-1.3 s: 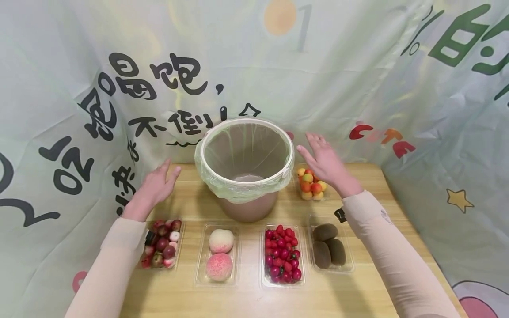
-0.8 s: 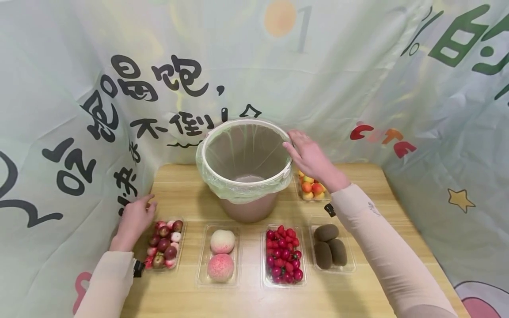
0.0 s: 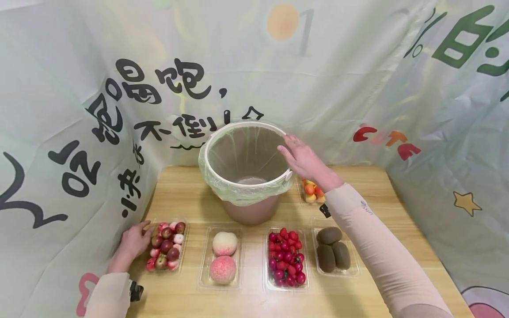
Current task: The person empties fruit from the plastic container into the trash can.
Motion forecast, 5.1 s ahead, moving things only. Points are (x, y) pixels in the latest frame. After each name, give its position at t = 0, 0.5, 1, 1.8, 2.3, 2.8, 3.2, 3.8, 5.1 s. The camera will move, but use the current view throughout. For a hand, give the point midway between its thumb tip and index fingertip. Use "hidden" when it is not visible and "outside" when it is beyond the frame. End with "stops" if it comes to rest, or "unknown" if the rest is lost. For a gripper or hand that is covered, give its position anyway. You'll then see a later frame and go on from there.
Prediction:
clear plastic container: (165, 246) (166, 247) (166, 247) (171, 226) (169, 206) (169, 186) (167, 170) (180, 144) (225, 129)
bunch of small red and white fruits: (166, 245) (166, 245) (166, 245) (172, 224) (169, 204) (168, 184) (165, 169) (180, 142) (225, 130)
left hand: (153, 224) (154, 230) (154, 236) (156, 220) (150, 202) (149, 182) (147, 168) (163, 138) (208, 117)

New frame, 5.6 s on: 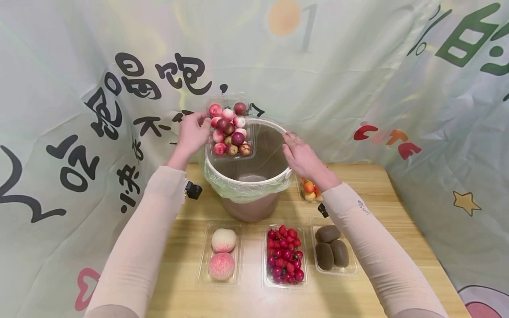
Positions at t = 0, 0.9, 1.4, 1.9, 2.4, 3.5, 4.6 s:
clear plastic container: (230, 129) (232, 126) (232, 126) (232, 124) (233, 124) (230, 120) (231, 119)
bunch of small red and white fruits: (230, 130) (232, 128) (232, 127) (232, 124) (232, 124) (231, 117) (234, 144)
left hand: (213, 117) (216, 113) (216, 111) (215, 110) (215, 109) (212, 105) (212, 105)

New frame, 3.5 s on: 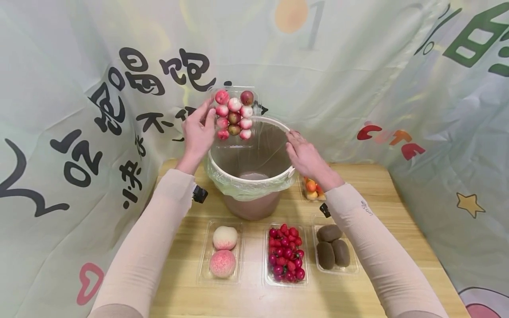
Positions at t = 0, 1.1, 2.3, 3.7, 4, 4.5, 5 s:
clear plastic container: (235, 117) (235, 116) (235, 115) (207, 116) (189, 119) (173, 141) (172, 169)
bunch of small red and white fruits: (235, 115) (237, 142) (242, 175) stops
left hand: (216, 102) (216, 102) (216, 101) (188, 104) (172, 109) (153, 130) (157, 160)

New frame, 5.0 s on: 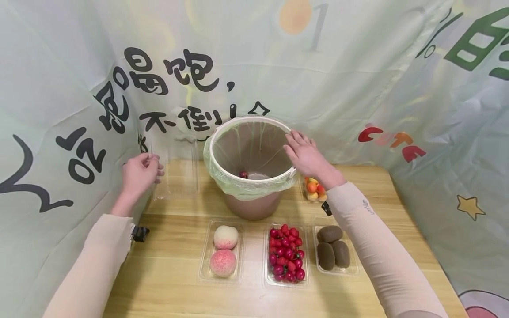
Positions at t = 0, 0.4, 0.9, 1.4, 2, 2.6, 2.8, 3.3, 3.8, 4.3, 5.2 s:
clear plastic container: (175, 168) (176, 192) (174, 219) (171, 235) (171, 238) stops
left hand: (160, 159) (165, 184) (164, 209) (159, 224) (159, 229) (157, 220) (151, 213) (189, 218) (209, 231) (208, 236) (213, 245)

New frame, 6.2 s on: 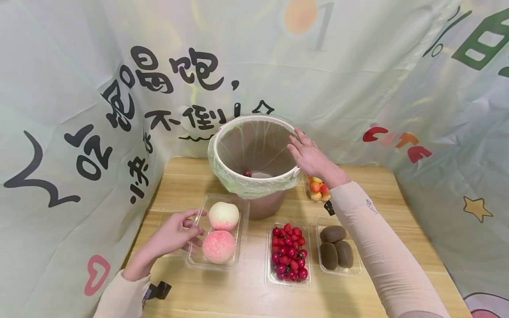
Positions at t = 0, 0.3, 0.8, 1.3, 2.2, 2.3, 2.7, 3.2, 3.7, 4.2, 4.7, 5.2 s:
clear plastic container: (218, 231) (212, 225) (204, 200) (210, 174) (234, 143) (236, 140) (242, 124) (241, 126) (240, 124) (244, 127) (244, 121) (242, 117)
pale cream peach: (224, 216) (220, 208) (210, 182) (209, 160) (226, 127) (228, 122) (234, 111) (235, 115) (236, 111) (243, 116) (237, 110) (238, 105)
pink peach: (219, 246) (213, 240) (204, 215) (207, 188) (230, 152) (231, 148) (239, 137) (240, 141) (240, 139) (245, 141) (244, 134) (244, 131)
left hand: (208, 224) (203, 215) (196, 190) (198, 169) (217, 138) (219, 134) (225, 120) (224, 119) (223, 117) (227, 119) (226, 115) (226, 110)

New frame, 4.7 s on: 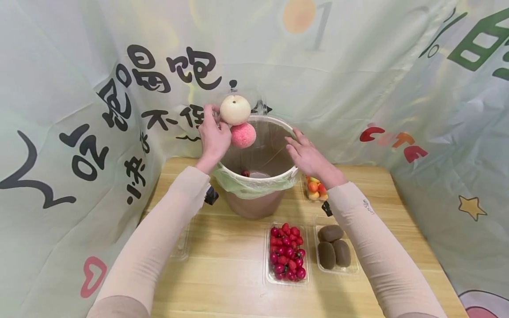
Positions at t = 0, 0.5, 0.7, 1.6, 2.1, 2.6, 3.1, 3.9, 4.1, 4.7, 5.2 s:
clear plastic container: (243, 121) (240, 116) (242, 118) (242, 115) (242, 113) (244, 113) (242, 109) (222, 117) (221, 127) (217, 156) (217, 189)
pale cream peach: (235, 110) (236, 105) (240, 108) (250, 140) (261, 174) stops
pink peach: (243, 134) (242, 131) (243, 133) (241, 126) (240, 126) (244, 129) (256, 174) hidden hidden hidden hidden
left hand: (224, 115) (224, 109) (225, 110) (223, 108) (223, 105) (226, 99) (224, 98) (206, 114) (204, 122) (201, 149) (206, 179)

